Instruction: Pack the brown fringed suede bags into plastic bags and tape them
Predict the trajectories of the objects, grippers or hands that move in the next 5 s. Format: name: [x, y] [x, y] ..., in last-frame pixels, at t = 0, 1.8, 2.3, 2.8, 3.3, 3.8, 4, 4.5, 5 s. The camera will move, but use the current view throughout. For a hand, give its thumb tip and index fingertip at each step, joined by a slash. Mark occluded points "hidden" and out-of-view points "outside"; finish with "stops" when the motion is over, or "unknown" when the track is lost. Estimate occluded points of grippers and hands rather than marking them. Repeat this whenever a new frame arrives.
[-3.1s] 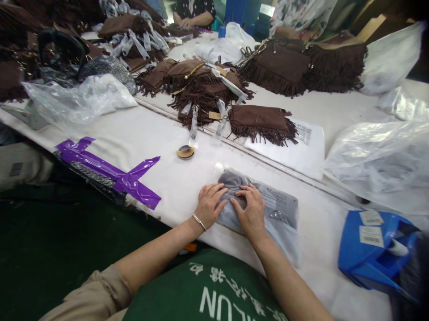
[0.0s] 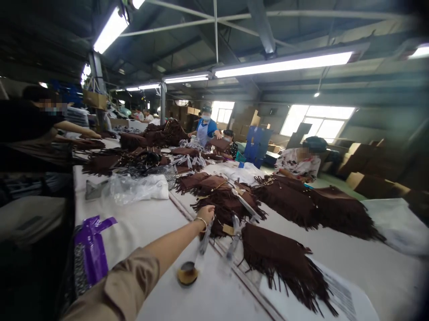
brown fringed suede bag: [220, 209] hidden outside outside outside outside outside outside outside

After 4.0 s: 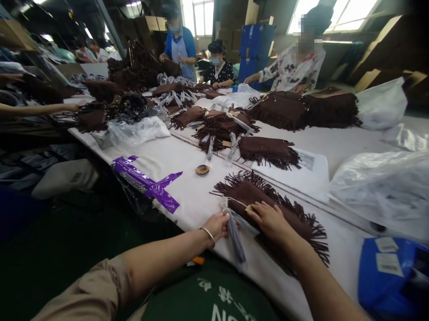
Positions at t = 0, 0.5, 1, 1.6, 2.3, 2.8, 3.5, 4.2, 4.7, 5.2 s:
brown fringed suede bag: [271, 217] [271, 218] [273, 223] [273, 221] [280, 230] [273, 226] [274, 230] [262, 228] [262, 221] [263, 214]
left hand: [230, 215]/[232, 216] [238, 221]/[237, 228] [238, 219]/[232, 239] [225, 196]/[239, 208] [252, 204]/[253, 194] [285, 247]/[298, 231] [296, 265]/[321, 268] [303, 305]/[314, 311] unknown
right hand: [250, 215]/[248, 208] [256, 210]/[250, 203] [242, 231]/[244, 206] [261, 227]/[247, 208] [263, 249]/[246, 225] [333, 276]/[330, 258] [364, 267]/[313, 236] [288, 240]/[294, 222] unknown

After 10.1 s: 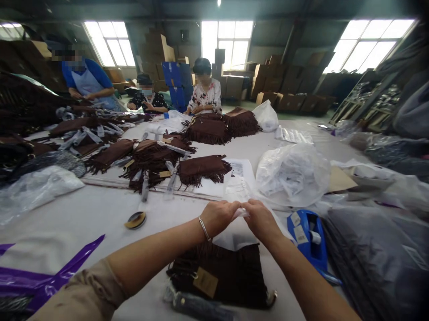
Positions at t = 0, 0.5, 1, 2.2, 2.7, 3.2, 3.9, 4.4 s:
brown fringed suede bag: [220, 275] [220, 275] [220, 275] [220, 275] [220, 275] [168, 311] [209, 288] [210, 269]
clear plastic bag with printed text: [236, 212] [226, 206] [240, 192] [220, 232] [211, 264] [208, 283] [214, 255] [215, 271]
left hand: [238, 214]/[237, 209] [175, 205]/[184, 188] [206, 198]/[210, 192] [170, 260]/[176, 260] [160, 291]/[167, 285] [150, 312]/[159, 300] outside/[250, 303] [244, 263]/[249, 249]
right hand: [247, 213]/[238, 204] [278, 224]/[274, 206] [276, 212]/[263, 206] [263, 272]/[264, 265] unknown

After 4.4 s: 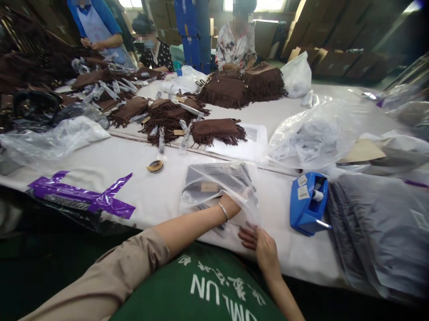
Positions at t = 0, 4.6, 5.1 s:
brown fringed suede bag: [218, 185] [218, 175] [218, 175]
clear plastic bag with printed text: [220, 201] hidden [218, 192]
right hand: [258, 226]/[247, 229] [305, 129]/[306, 129] [199, 205]/[202, 207]

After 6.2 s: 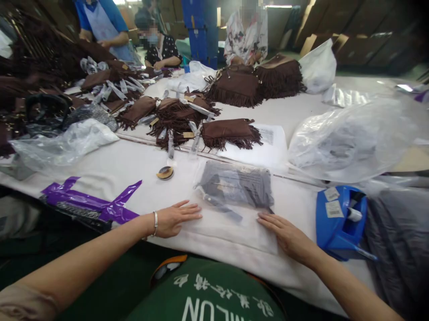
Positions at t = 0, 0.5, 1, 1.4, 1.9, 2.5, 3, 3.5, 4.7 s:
brown fringed suede bag: [236, 187] [236, 187] [236, 187] [236, 187] [236, 187] [236, 187] [236, 187] [236, 187] [230, 206]
clear plastic bag with printed text: [233, 205] [233, 199] [233, 204] [235, 211] [236, 211] [237, 211] [236, 212] [233, 210] [229, 213]
piece of clear tape: hidden hidden hidden hidden hidden [370, 253] [375, 257] [274, 220] [203, 197]
left hand: [175, 224]/[202, 216] [193, 215]/[203, 209] [189, 203]/[191, 205] [200, 198]/[200, 193] [231, 206]/[227, 206] [232, 207]/[228, 207] [231, 206]/[226, 207] [227, 206]/[224, 206] [198, 200]/[194, 201]
right hand: [280, 231]/[258, 218] [270, 230]/[263, 214] [278, 239]/[273, 234] [274, 233]/[275, 241] [326, 244]/[319, 244] [381, 265]/[368, 259] [380, 260]/[405, 256] [279, 225]/[282, 201] [206, 195]/[214, 205]

